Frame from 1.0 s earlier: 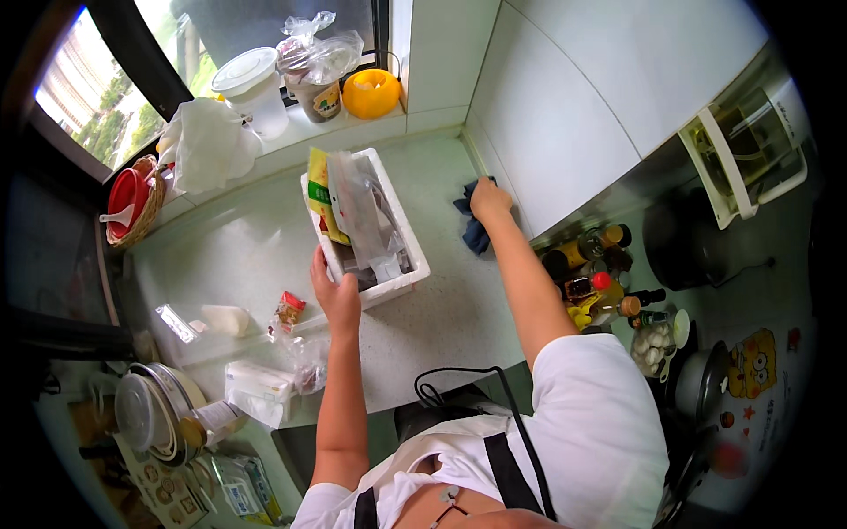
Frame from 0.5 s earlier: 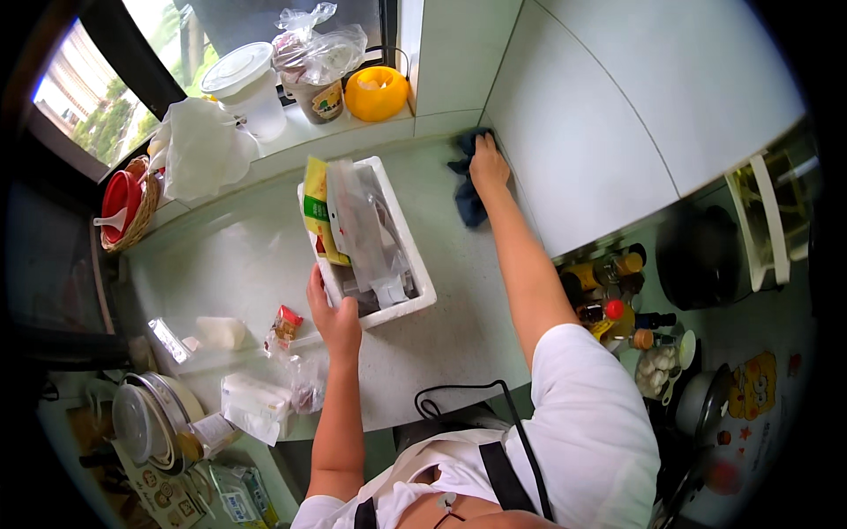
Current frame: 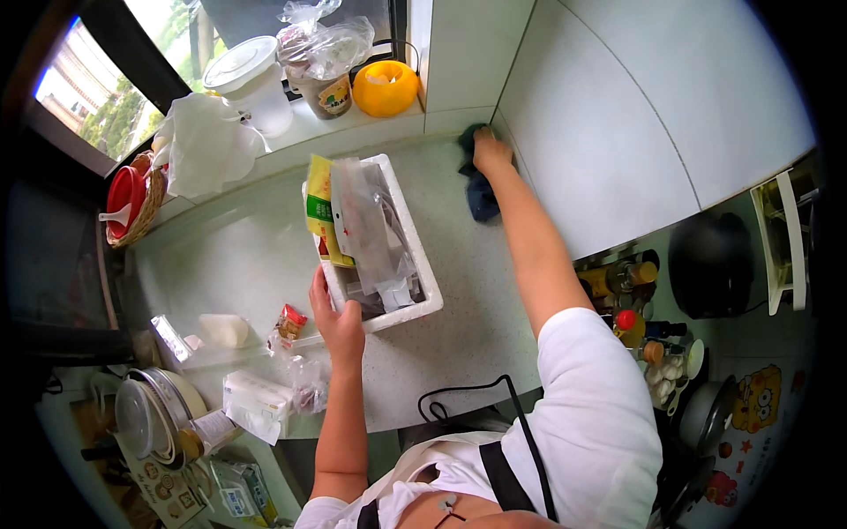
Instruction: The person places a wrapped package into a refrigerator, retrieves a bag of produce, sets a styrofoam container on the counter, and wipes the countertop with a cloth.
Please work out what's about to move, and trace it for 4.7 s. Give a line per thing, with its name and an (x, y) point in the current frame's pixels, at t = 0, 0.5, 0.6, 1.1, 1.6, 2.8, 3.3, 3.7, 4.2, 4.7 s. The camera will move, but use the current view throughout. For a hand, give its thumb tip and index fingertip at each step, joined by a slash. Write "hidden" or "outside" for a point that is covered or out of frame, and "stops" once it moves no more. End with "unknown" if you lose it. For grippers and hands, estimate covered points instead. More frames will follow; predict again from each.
dark blue cloth: (476, 177) (476, 184) (477, 181) (468, 183) (471, 195) (477, 199) (475, 280) (476, 333) (489, 338) (495, 264)
left hand: (347, 304)/(323, 268) (346, 307)/(320, 270) (346, 308)/(321, 271) (346, 305)/(321, 269) (345, 309)/(321, 272) (348, 303)/(321, 268) (352, 279)/(321, 258) (361, 347)/(337, 321) (354, 391)/(351, 372) (365, 378)/(365, 363)
right hand: (479, 153)/(477, 139) (478, 155)/(479, 140) (478, 151)/(481, 138) (466, 155)/(478, 139) (469, 163)/(477, 145) (476, 168)/(478, 150) (480, 252)/(495, 225) (485, 308)/(491, 288) (504, 307)/(503, 289) (499, 230)/(496, 207)

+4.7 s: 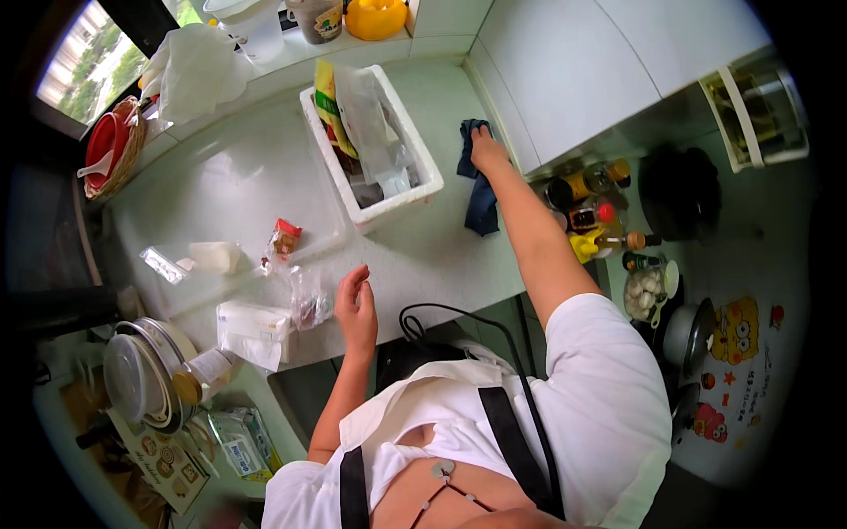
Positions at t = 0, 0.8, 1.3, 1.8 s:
dark blue cloth: (476, 181) (469, 171) (465, 260) (386, 273)
left hand: (364, 285)/(363, 269) (375, 274)/(375, 261) (351, 313)/(351, 301) (330, 381)/(325, 372)
right hand: (480, 148)/(476, 129) (471, 138)/(471, 121) (466, 246)/(459, 225) (378, 249)/(366, 232)

